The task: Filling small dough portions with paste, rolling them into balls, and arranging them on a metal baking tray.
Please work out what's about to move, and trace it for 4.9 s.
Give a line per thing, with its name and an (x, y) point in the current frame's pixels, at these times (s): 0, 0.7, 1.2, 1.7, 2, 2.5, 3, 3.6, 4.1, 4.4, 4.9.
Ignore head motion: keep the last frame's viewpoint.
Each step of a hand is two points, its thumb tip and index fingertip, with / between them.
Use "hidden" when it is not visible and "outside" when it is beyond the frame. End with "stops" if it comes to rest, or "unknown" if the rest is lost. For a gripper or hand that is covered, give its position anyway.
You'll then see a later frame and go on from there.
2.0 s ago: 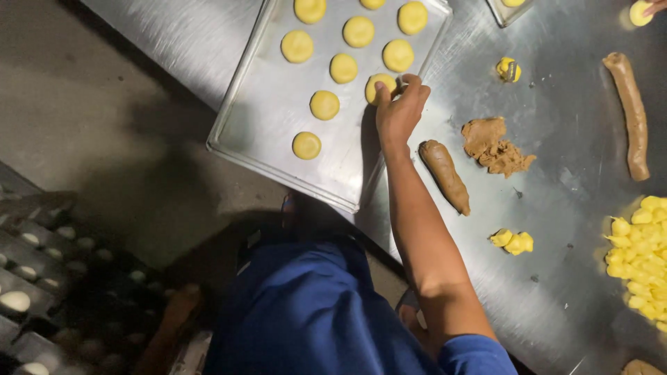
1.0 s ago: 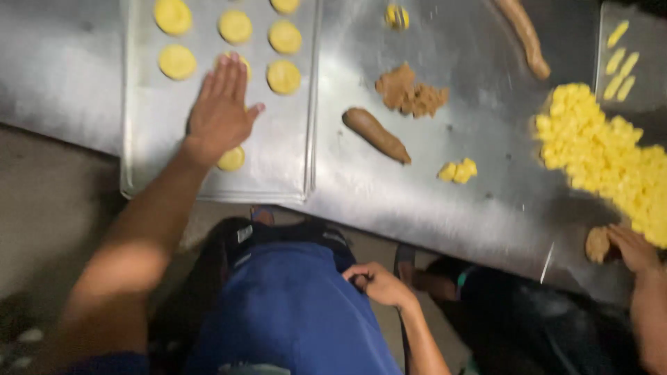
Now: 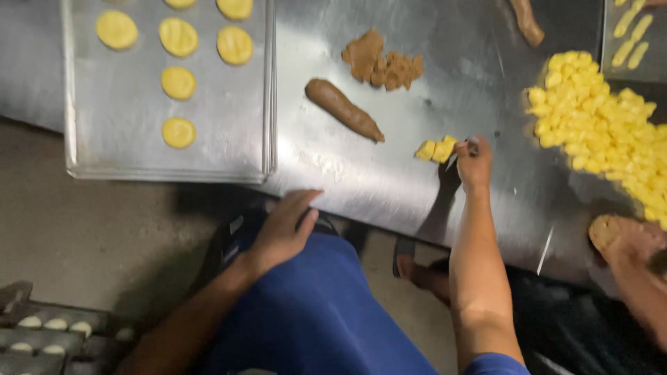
yellow dough portion: (448, 146) (348, 177) (313, 186) (271, 172) (263, 194) (263, 186) (285, 181) (296, 172) (302, 180) (292, 183) (296, 190)
pinch of brown paste: hidden hidden hidden hidden hidden (411, 144) (392, 149) (300, 177) (301, 179) (290, 184) hidden
left hand: (312, 208)/(315, 187) (346, 194)/(346, 165) (311, 186)/(319, 169) (267, 164)/(278, 165) (258, 185)/(273, 187) (257, 176)/(276, 179) (287, 183)/(295, 172) (301, 178)/(308, 164) (298, 177)/(310, 166) (289, 182)/(299, 168) (290, 188)/(304, 171)
right hand: (461, 145)/(469, 139) (355, 186)/(359, 174) (320, 188)/(322, 177) (382, 148)/(399, 132) (378, 138)/(392, 131) (408, 143)/(413, 140) (384, 150)/(387, 145) (304, 188)/(305, 169) (337, 173)/(340, 170) (380, 128)/(384, 130) (300, 191)/(309, 179)

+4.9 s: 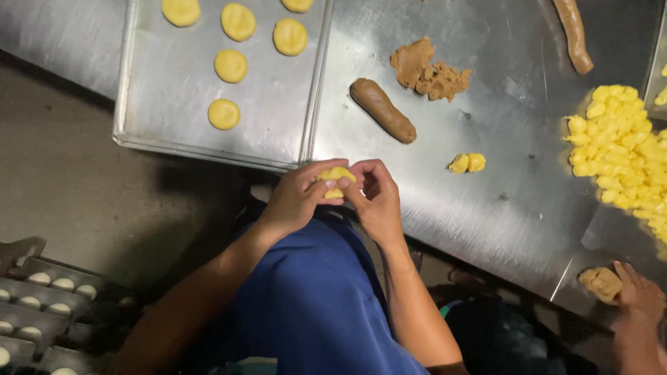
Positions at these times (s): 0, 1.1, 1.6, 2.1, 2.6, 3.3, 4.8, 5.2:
yellow dough portion: (336, 181) (378, 182) (369, 171) (364, 175) (363, 168) (216, 117) (187, 72) (187, 72)
yellow dough portion: (476, 162) (476, 162) (476, 162) (476, 162) (476, 162) (476, 162) (521, 183) (410, 192)
left hand: (333, 179)/(346, 163) (373, 178)/(374, 175) (365, 167)/(369, 165) (348, 181)/(352, 162) (357, 181)/(355, 162) (198, 102)/(199, 98) (402, 202)/(412, 179) (406, 196)/(406, 181)
right hand: (340, 183)/(349, 171) (376, 178)/(378, 169) (368, 172)/(375, 171) (383, 144)/(392, 123) (404, 164)/(400, 159) (274, 160)/(276, 132) (507, 177)/(517, 177) (404, 195)/(410, 177)

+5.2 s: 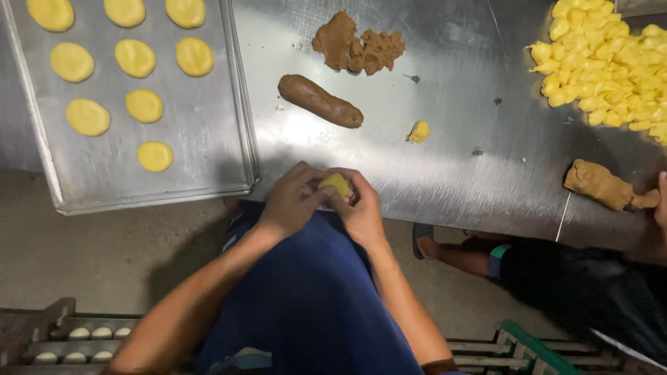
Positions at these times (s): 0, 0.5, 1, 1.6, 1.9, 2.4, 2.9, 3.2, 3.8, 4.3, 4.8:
yellow dough portion: (335, 186) (248, 193) (234, 202) (242, 189) (258, 200) (249, 197) (200, 163) (188, 175) (273, 197) (297, 200) (281, 201)
pinch of brown paste: hidden hidden hidden hidden hidden (368, 132) (219, 166) (213, 177) hidden hidden (282, 201)
left hand: (330, 193)/(329, 176) (246, 190)/(259, 172) (234, 203)/(253, 201) (237, 181)/(254, 174) (252, 194)/(267, 185) (252, 199)/(260, 181) (202, 159)/(231, 151) (218, 178)/(229, 153) (271, 199)/(284, 173) (295, 201)/(307, 179) (285, 195)/(293, 169)
right hand: (332, 191)/(336, 169) (249, 191)/(251, 184) (241, 200)/(241, 195) (342, 142)/(362, 114) (351, 126)/(360, 113) (362, 135)/(366, 127) (220, 182)/(229, 159) (210, 193)/(203, 171) (290, 197)/(290, 180) (304, 202)/(307, 190) (289, 215)/(292, 174)

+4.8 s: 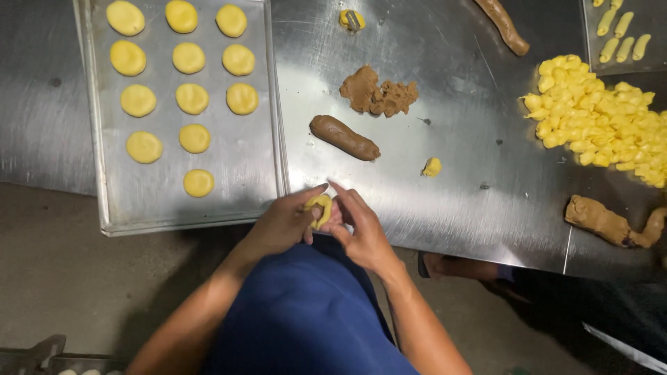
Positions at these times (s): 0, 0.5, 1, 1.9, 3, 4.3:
yellow dough portion: (319, 209) (307, 201) (332, 205) (319, 191) (284, 191) hidden
left hand: (318, 206)/(323, 185) (322, 205)/(322, 194) (332, 192)/(331, 191) (328, 187)/(329, 179) (324, 198)/(319, 182) (154, 319)/(158, 316)
right hand: (326, 222)/(329, 186) (337, 203)/(337, 193) (339, 192)/(338, 186) (339, 189)/(338, 182) (322, 154)/(326, 125) (205, 166)/(207, 135)

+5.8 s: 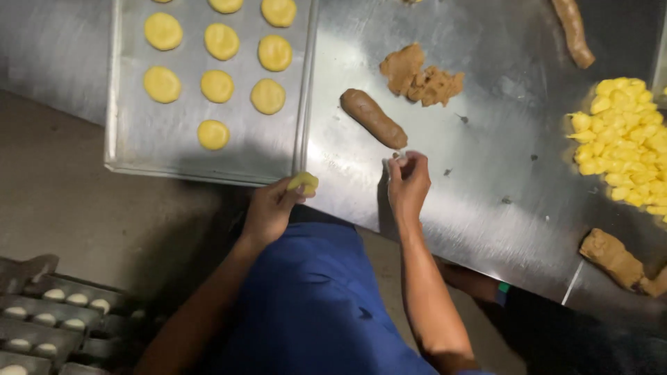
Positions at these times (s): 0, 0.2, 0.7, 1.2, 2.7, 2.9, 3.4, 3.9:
yellow dough portion: (303, 184) (282, 184) (270, 199) (292, 196) (265, 209) (272, 213) (278, 198) (310, 178)
short brown paste log: (373, 118) (373, 118) (373, 118) (373, 118) (373, 118) (364, 129) (356, 131) (356, 131)
pinch of brown paste: hidden hidden hidden hidden hidden hidden (406, 167) (308, 185)
left hand: (302, 195)/(309, 188) (278, 197)/(287, 186) (270, 197)/(274, 187) (277, 191)/(284, 184) (263, 201)/(276, 198) (271, 208)/(285, 205) (277, 197)/(286, 191) (296, 174)/(316, 174)
right hand: (387, 169)/(396, 163) (399, 147)/(403, 149) (402, 161)/(403, 153) (282, 196)/(284, 189) (378, 159)/(392, 145) (385, 156)/(395, 143) (400, 164)/(404, 159) (306, 196)/(316, 178)

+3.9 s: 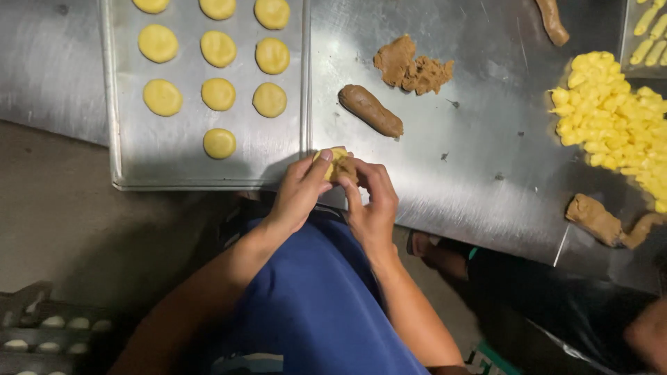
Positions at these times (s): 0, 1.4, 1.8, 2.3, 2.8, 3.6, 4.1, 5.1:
yellow dough portion: (329, 162) (370, 189) (371, 188) (360, 186) (351, 184) (249, 165) (169, 150) (151, 135)
pinch of brown paste: (345, 169) (374, 189) hidden hidden hidden hidden hidden hidden
left hand: (329, 159)/(346, 157) (369, 201)/(373, 179) (370, 196)/(375, 181) (354, 181)/(358, 175) (349, 179)/(350, 181) (358, 190)/(358, 181) (152, 148)/(143, 135) (142, 118)/(86, 65)
right hand: (344, 180)/(352, 161) (384, 187)/(384, 181) (378, 193)/(381, 183) (362, 179)/(361, 170) (368, 178)/(368, 172) (375, 172)/(361, 173) (229, 178)/(229, 152) (330, 191)/(332, 179)

